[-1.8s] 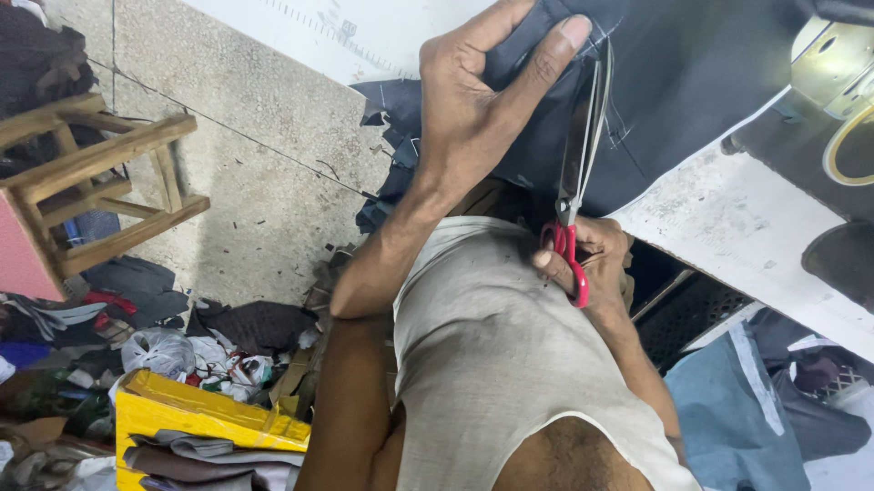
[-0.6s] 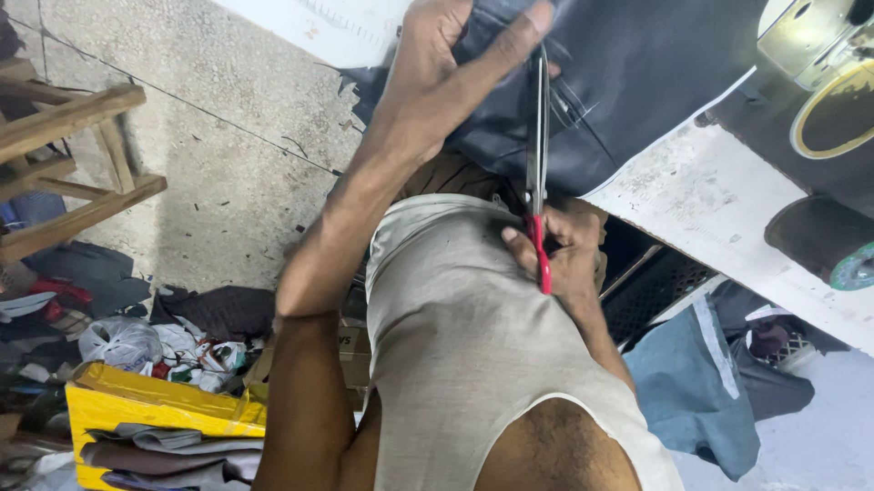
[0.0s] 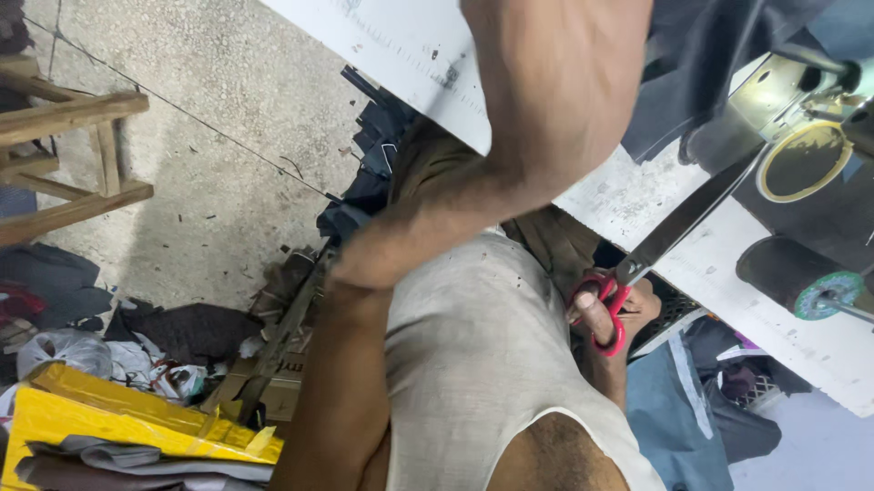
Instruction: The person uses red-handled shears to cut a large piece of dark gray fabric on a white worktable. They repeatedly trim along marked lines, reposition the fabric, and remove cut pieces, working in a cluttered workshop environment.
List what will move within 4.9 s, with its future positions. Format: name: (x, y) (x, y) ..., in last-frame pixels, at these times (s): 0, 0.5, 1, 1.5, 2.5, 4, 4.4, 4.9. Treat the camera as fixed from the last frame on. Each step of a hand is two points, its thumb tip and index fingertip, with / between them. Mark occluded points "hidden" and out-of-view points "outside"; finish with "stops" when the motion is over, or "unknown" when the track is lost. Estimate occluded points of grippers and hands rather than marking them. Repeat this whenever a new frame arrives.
red-handled shears: (634, 266) (621, 247) (567, 232) (542, 230) (532, 218) (523, 208) (532, 193) (548, 199)
large dark gray fabric: (696, 61) (567, 70) (513, 80) (521, 76) (535, 97) (529, 63) (572, 49) (560, 51)
left hand: (553, 49)/(585, 46) (438, 86)/(367, 54) (401, 148)/(394, 151) (447, 155)/(428, 126) (468, 155)/(461, 135) (455, 128)/(447, 106) (487, 115)/(481, 103) (494, 124)/(489, 113)
right hand: (586, 290)/(582, 295) (580, 272)/(586, 288) (532, 266)/(558, 271) (518, 281)/(571, 253) (507, 264)/(561, 249) (493, 248)/(546, 252) (497, 251)/(547, 232) (527, 233)/(569, 245)

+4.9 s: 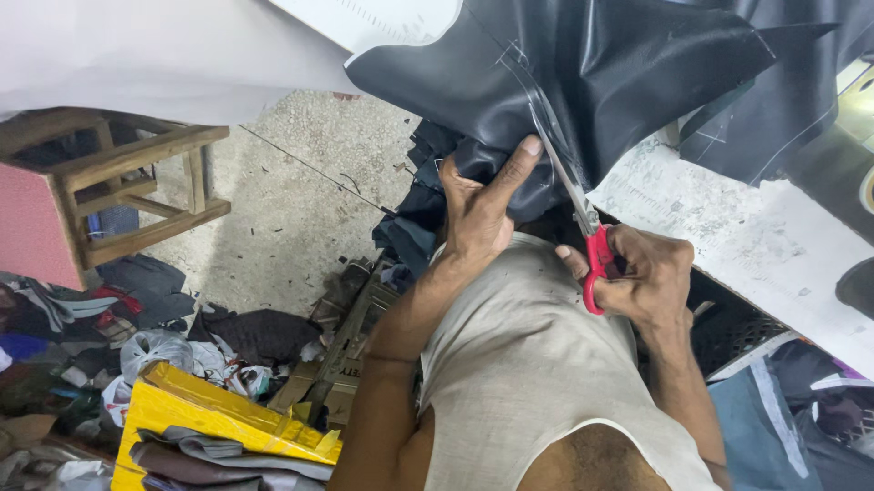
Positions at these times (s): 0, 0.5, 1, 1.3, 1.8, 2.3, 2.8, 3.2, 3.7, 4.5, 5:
red-handled shears: (586, 218) (586, 215) (590, 220) (597, 226) (597, 222) (603, 226) (591, 236) (577, 240) (577, 237) (574, 234) (568, 231)
large dark gray fabric: (594, 85) (602, 87) (599, 90) (583, 94) (578, 98) (584, 103) (574, 109) (564, 112) (559, 117) (550, 116) (549, 115)
left hand: (531, 152)/(526, 141) (541, 163)/(539, 153) (484, 177)/(501, 148) (516, 138)/(518, 137) (526, 143)/(516, 128) (533, 148)/(525, 132) (523, 154)/(516, 139) (517, 150)/(505, 137) (521, 149)/(514, 141) (507, 143)/(501, 136) (521, 153)/(514, 138)
right hand: (565, 252)/(609, 263) (554, 269)/(610, 257) (579, 246)/(617, 267) (573, 261)/(622, 268) (562, 274)/(619, 256) (588, 250)/(622, 263) (562, 291)/(610, 275) (550, 296)/(581, 281) (551, 265)/(591, 280) (548, 294)/(572, 277) (541, 270)/(581, 279)

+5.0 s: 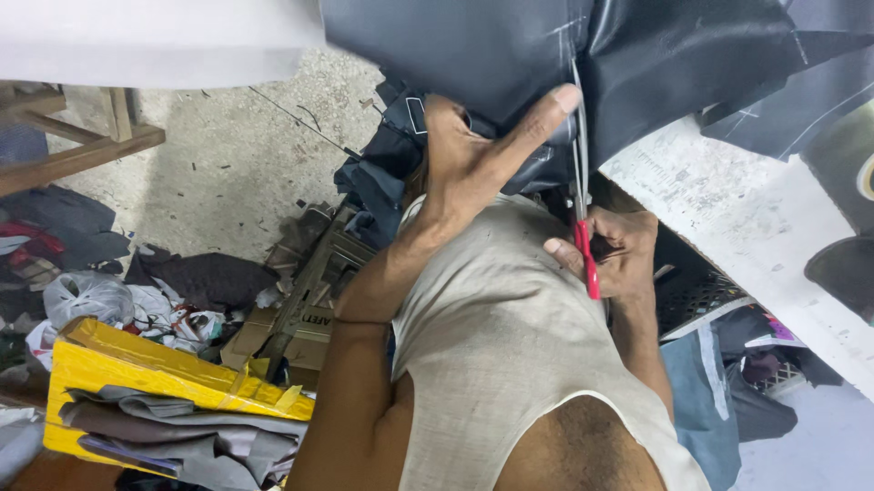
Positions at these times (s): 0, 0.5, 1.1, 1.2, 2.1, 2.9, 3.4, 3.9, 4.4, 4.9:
red-handled shears: (580, 202) (560, 201) (568, 203) (567, 201) (571, 205) (559, 197) (566, 194) (578, 189) (569, 188) (562, 186)
large dark gray fabric: (608, 68) (625, 69) (619, 69) (617, 71) (612, 78) (611, 80) (625, 57) (611, 63) (603, 70) (600, 69)
left hand: (566, 113)/(557, 94) (568, 103)/(564, 89) (557, 95)/(556, 112) (561, 102)/(561, 109) (551, 93)/(553, 89) (568, 100)/(565, 79) (558, 66)/(565, 67) (551, 76)/(560, 94) (552, 92)/(555, 65) (551, 75)/(553, 62)
right hand: (548, 243)/(589, 254) (527, 234)/(562, 251) (532, 263)/(548, 253) (530, 250)/(551, 245) (536, 260)/(555, 249) (532, 222)/(556, 245) (533, 243)/(559, 246) (542, 237)/(579, 246) (535, 225)/(574, 245) (537, 210)/(566, 238)

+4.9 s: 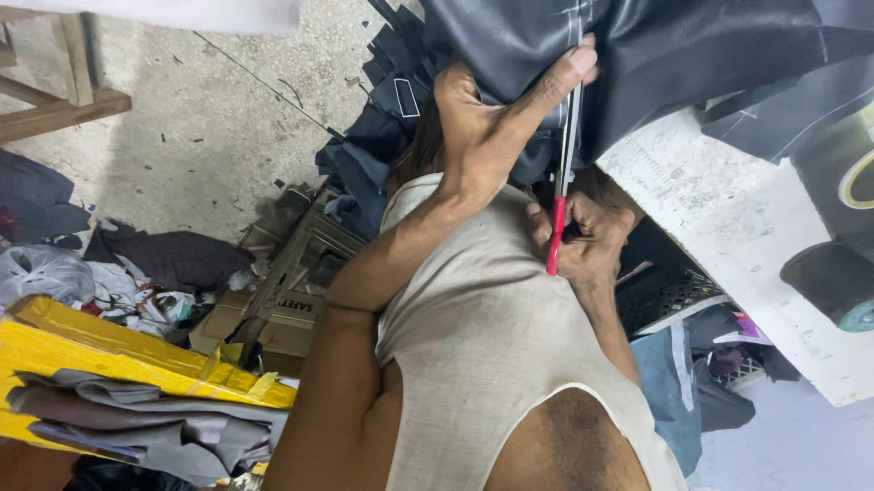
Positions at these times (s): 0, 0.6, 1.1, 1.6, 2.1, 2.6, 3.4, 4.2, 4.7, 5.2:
red-handled shears: (563, 180) (604, 191) (628, 176) (628, 173) (614, 176) (619, 197) (596, 206) (577, 192) (606, 237) (688, 241)
large dark gray fabric: (628, 61) (644, 54) (630, 49) (633, 53) (633, 54) (655, 37) (711, 46) (688, 52) (719, 47) (746, 43)
left hand: (579, 63)/(579, 50) (559, 51)/(550, 73) (532, 48)/(546, 58) (542, 41)/(550, 38) (565, 48)/(559, 51) (565, 39)/(590, 65) (625, 68)/(654, 82) (624, 79)/(626, 74) unknown
right hand: (537, 204)/(564, 233) (621, 280)/(586, 260) (602, 253)/(635, 238) (595, 232)/(641, 232) (602, 216)/(638, 234) (587, 265)/(609, 263) (555, 255)/(575, 253) (533, 225)/(552, 247) (568, 271)/(579, 282) (644, 259)/(637, 267)

